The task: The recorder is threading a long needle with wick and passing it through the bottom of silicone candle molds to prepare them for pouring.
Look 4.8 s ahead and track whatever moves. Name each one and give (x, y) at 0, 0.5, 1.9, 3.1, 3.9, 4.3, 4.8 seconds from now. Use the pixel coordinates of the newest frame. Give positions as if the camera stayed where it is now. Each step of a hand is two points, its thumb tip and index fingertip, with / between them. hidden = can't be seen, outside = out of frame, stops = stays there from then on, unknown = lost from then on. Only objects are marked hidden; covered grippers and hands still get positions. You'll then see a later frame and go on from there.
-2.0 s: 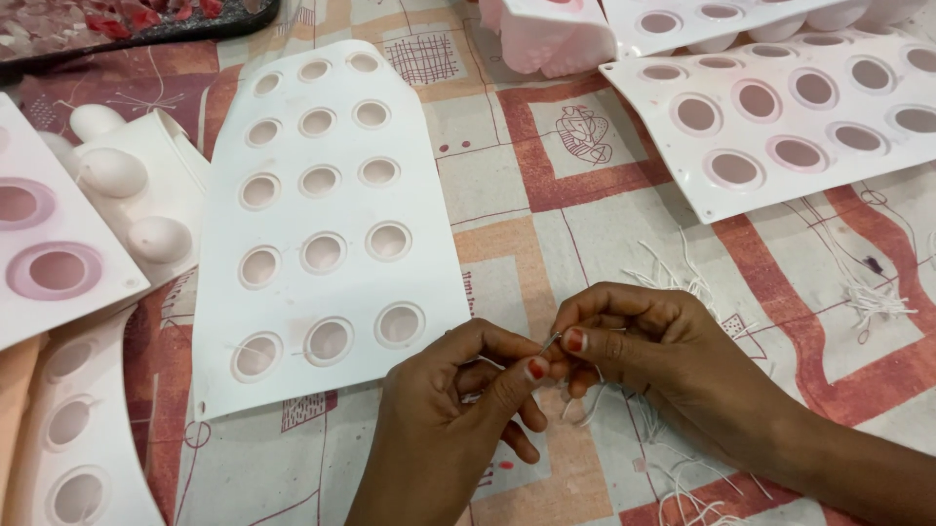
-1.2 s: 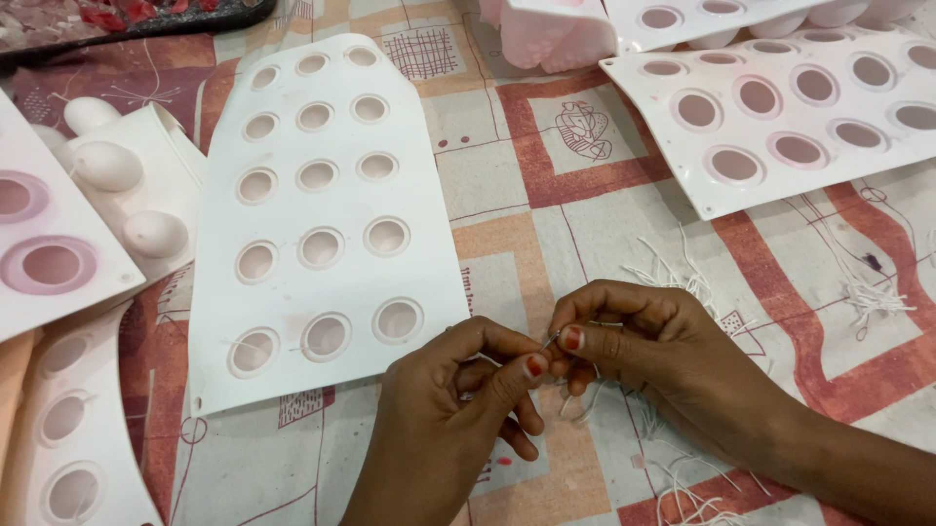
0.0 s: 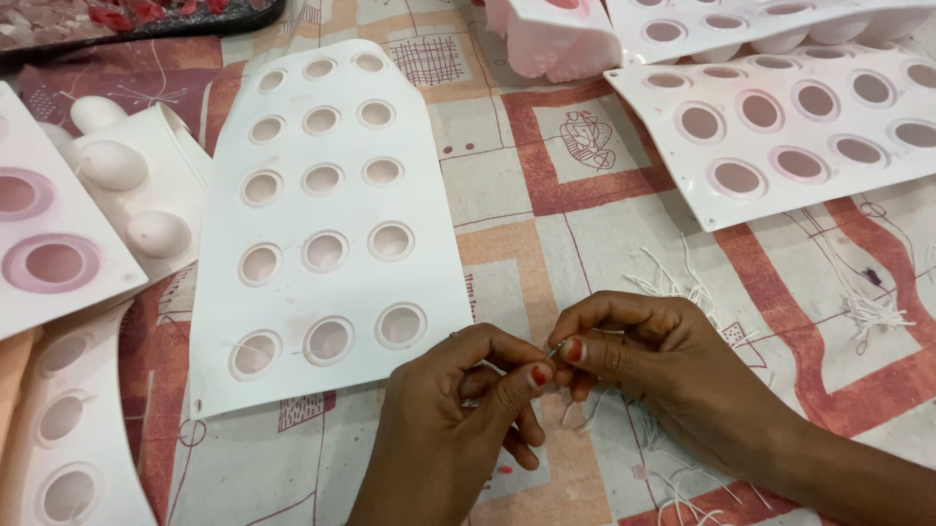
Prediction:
white 15-cavity silicone mold: (322, 178) (322, 178) (313, 184) (339, 203) stops
long metal needle: (551, 352) (551, 359) (575, 302) (493, 369) (453, 360) (427, 334) (439, 322)
short white wick: (584, 413) (573, 411) (645, 312) (554, 437) (506, 436) (455, 414) (473, 399)
left hand: (544, 365)/(549, 373) (545, 373)/(547, 383) (415, 376)/(404, 314) (374, 275)/(382, 284) (374, 278)/(382, 268) (380, 282)/(386, 260) (368, 274)/(376, 258)
right hand: (580, 343)/(556, 354) (578, 345)/(564, 347) (662, 276)/(644, 278) (586, 425)/(587, 408) (518, 438)/(512, 417) (476, 401)/(475, 384) (477, 366)/(467, 346)

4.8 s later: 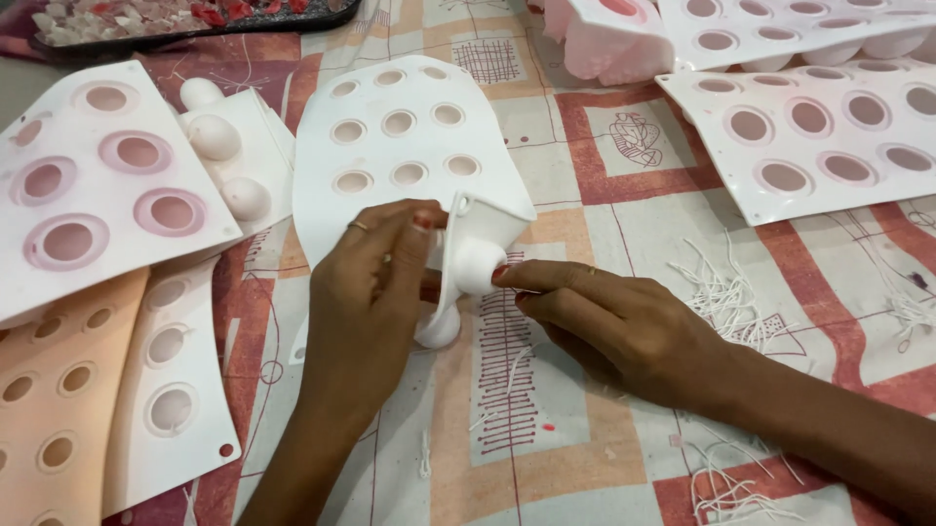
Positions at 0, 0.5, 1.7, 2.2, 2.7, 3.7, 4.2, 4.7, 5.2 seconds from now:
long metal needle: (500, 282) hidden hidden (517, 291) (552, 276) (581, 264) (582, 261) (584, 257) (603, 242)
short white wick: (531, 350) (550, 338) hidden (510, 366) (507, 302) hidden hidden hidden (509, 307)
left hand: (441, 231)/(445, 221) (467, 258)/(442, 219) (547, 325)/(525, 266) (527, 340)/(525, 279) (523, 338)/(521, 279) (498, 301)/(501, 303) (491, 294)/(495, 291) (495, 285)/(491, 283) (333, 237)/(303, 196)
right hand: (532, 325)/(526, 304) (543, 357)/(534, 305) (533, 326)/(521, 298) (554, 294)/(544, 279) (587, 274)/(578, 265) (594, 271)/(585, 260) (600, 266)/(590, 253) (602, 261)/(591, 247) (621, 244)/(616, 231)

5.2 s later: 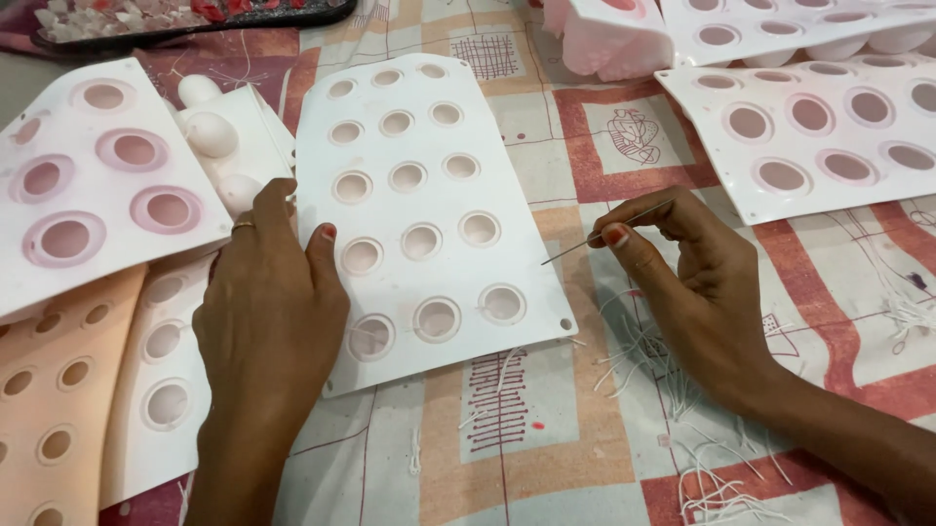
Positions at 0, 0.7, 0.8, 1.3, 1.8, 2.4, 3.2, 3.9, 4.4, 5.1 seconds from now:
white 15-cavity silicone mold: (407, 177) (409, 168) (410, 167) (431, 173) (435, 169) (416, 181) (376, 269) (369, 266) stops
long metal needle: (597, 238) (580, 310) (583, 312) (694, 193) (656, 204) (674, 212) (595, 134) (658, 174) (602, 231) (544, 225)
left hand: (321, 230)/(290, 189) (306, 223)/(279, 184) (308, 229)/(285, 194) (356, 251)/(358, 241) (346, 126)/(318, 96) (339, 64)/(302, 45) (162, 317)/(43, 277) (557, 236)/(542, 193) (570, 245)/(577, 227) (451, 174)/(471, 176)
right hand: (615, 241)/(610, 228) (572, 323)/(561, 325) (572, 322)/(559, 326) (673, 194)/(659, 191) (661, 208)/(643, 213) (653, 222)/(628, 238) (589, 124)/(570, 143) (668, 174)/(636, 187) (640, 217)/(618, 239) (625, 256)/(609, 279)

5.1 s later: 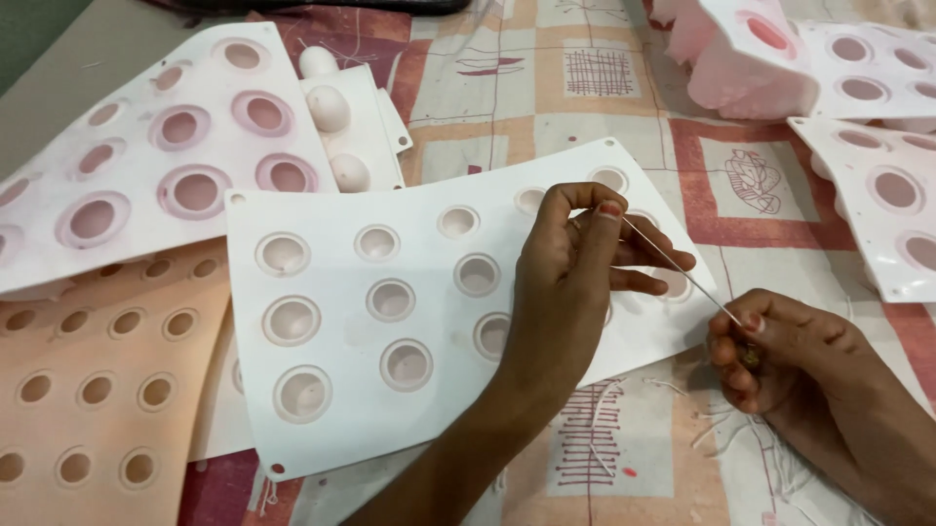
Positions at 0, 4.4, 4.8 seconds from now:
long metal needle: (680, 270) (628, 212) (647, 229)
left hand: (613, 206)/(628, 211) (616, 215)/(626, 216) (625, 229)/(633, 218)
right hand: (751, 316)/(726, 336) (746, 363)/(720, 336) (722, 359)/(703, 330)

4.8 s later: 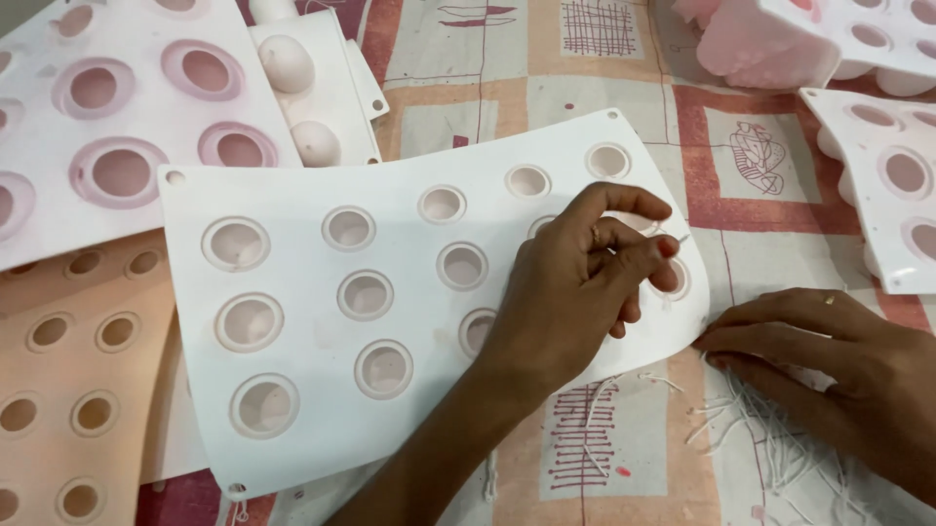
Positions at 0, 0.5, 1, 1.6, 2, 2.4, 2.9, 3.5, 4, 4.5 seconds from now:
long metal needle: (682, 240) (673, 240) (682, 249) (688, 259) (689, 256) (689, 249) (706, 270) (709, 272) (702, 274) (701, 271)
short white wick: hidden (796, 301) (711, 328) (696, 322) (695, 315) (697, 300) (719, 325) (715, 324) stops
left hand: (658, 240)/(663, 224) (655, 253)/(671, 239) (655, 259)/(673, 247) (670, 268)/(677, 259) (667, 267)/(675, 261) (671, 260)/(677, 256) (692, 287)/(691, 277) (695, 289)/(691, 278) (687, 288)/(691, 277) (687, 283)/(690, 274)
right hand: (735, 366)/(716, 335) (828, 238)/(804, 245) (745, 269)/(716, 275) (708, 282)/(694, 268) (707, 281)/(690, 256) (713, 272)/(681, 269) (721, 286)/(704, 259) (731, 283)/(710, 263) (723, 284)/(703, 266) (722, 281)/(702, 264)

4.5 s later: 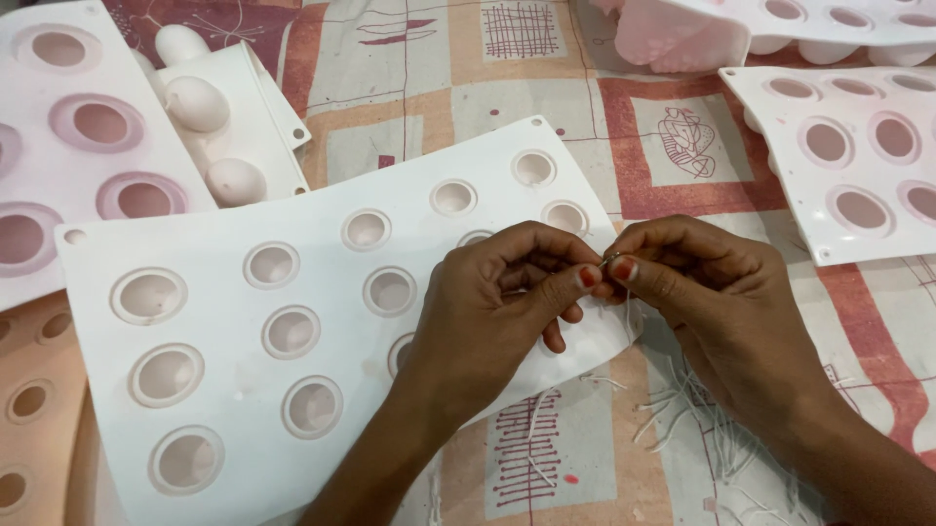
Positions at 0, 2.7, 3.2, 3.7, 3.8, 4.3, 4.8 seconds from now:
long metal needle: (604, 264) (619, 285) (634, 286) (643, 294) (644, 296) (634, 309) (650, 311)
short white wick: (629, 310) (623, 315) (635, 320) (647, 308) (646, 310) (646, 326) (649, 339)
left hand: (590, 278)/(597, 268) (606, 297)/(609, 292) (619, 299)/(621, 293) (628, 304)/(630, 302) (628, 308)/(629, 303) (624, 315)/(619, 306) (633, 313)/(629, 309)

